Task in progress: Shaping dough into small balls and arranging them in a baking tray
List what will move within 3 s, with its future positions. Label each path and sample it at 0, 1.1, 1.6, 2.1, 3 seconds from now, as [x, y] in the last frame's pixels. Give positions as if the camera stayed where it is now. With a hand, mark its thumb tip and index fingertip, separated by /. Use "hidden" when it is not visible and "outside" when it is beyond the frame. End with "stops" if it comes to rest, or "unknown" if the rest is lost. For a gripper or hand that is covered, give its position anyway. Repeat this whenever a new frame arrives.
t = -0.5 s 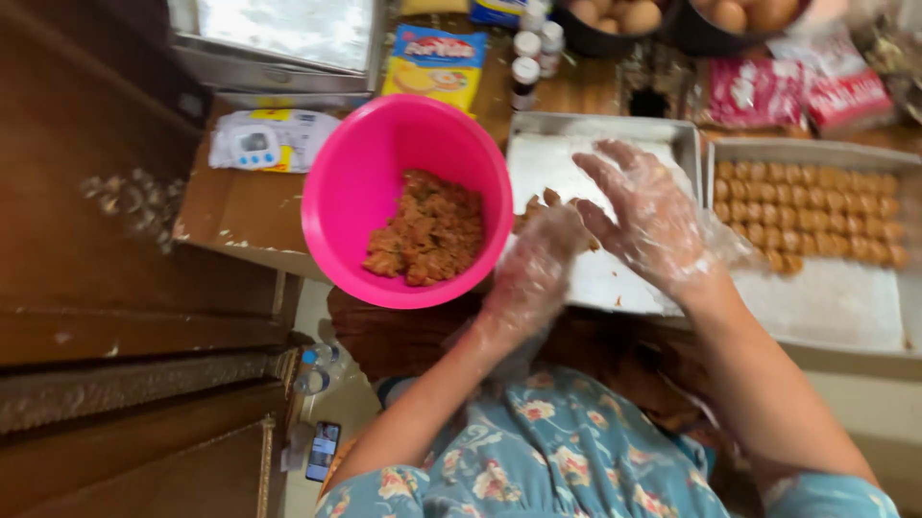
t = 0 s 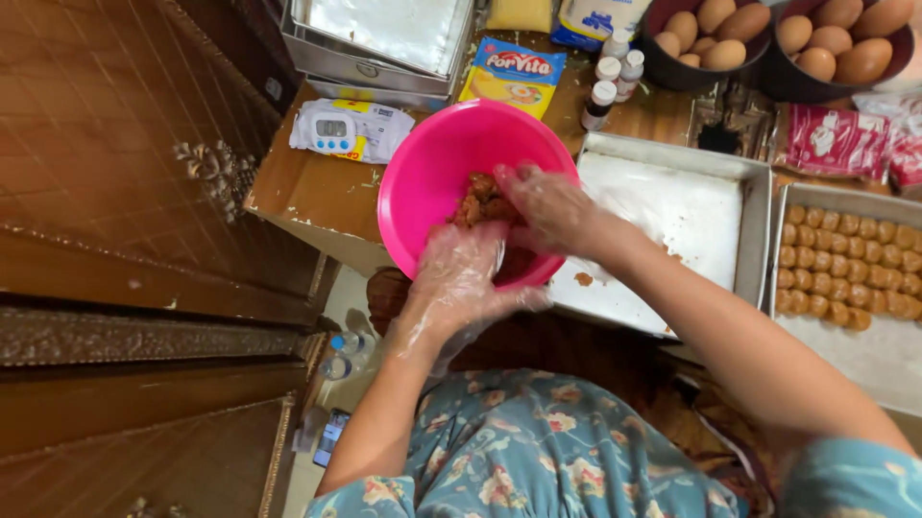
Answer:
handful of brown dough: hidden [471, 231] [464, 224] [452, 219] [650, 243]
left hand: [548, 295]/[505, 228] [504, 298]/[505, 288] [497, 298]/[502, 292] [492, 298]/[492, 296] [533, 298]/[514, 281]
right hand: [502, 225]/[501, 196] [446, 244]/[463, 211] [460, 254]/[452, 208] [443, 237]/[463, 231] [662, 243]/[654, 217]

